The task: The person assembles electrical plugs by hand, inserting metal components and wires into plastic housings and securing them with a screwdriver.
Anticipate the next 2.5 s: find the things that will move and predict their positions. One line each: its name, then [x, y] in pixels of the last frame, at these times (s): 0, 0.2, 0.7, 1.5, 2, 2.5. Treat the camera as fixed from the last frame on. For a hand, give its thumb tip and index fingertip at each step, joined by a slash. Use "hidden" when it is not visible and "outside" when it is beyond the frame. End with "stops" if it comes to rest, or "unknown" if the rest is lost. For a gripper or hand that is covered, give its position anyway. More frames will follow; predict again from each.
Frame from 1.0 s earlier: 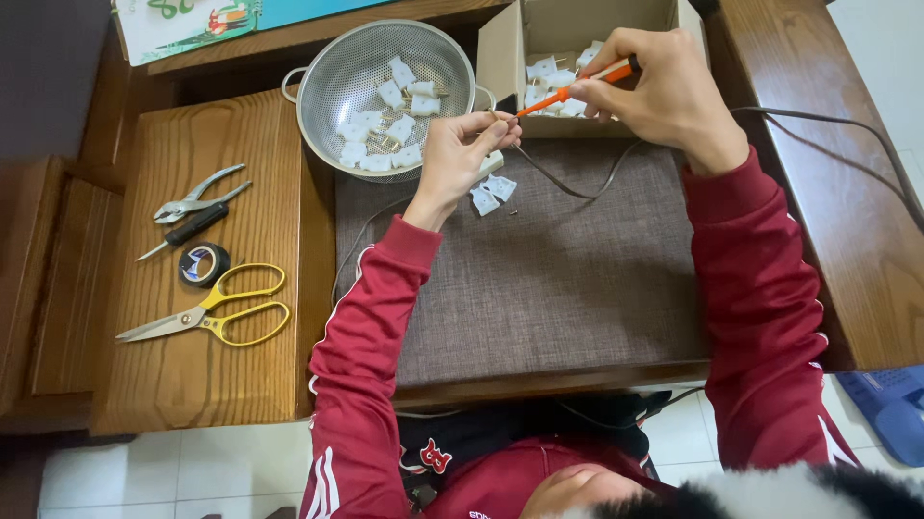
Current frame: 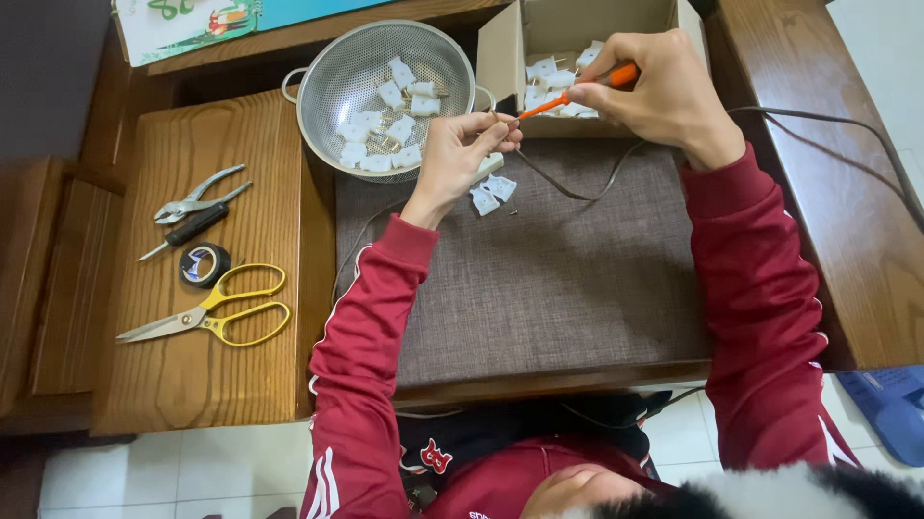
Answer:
orange screwdriver: [580, 89] [582, 88] [583, 85] [564, 168] [552, 169] [552, 169]
left hand: [509, 125]/[518, 125] [512, 125]/[519, 127] [510, 121]/[517, 120] [498, 113]/[504, 106] [505, 113]/[488, 64] [511, 115]/[513, 98]
right hand: [567, 90]/[585, 91] [568, 84]/[589, 89] [566, 76]/[590, 90] [573, 146]/[587, 145] [511, 132]/[522, 148] [497, 142]/[517, 157]

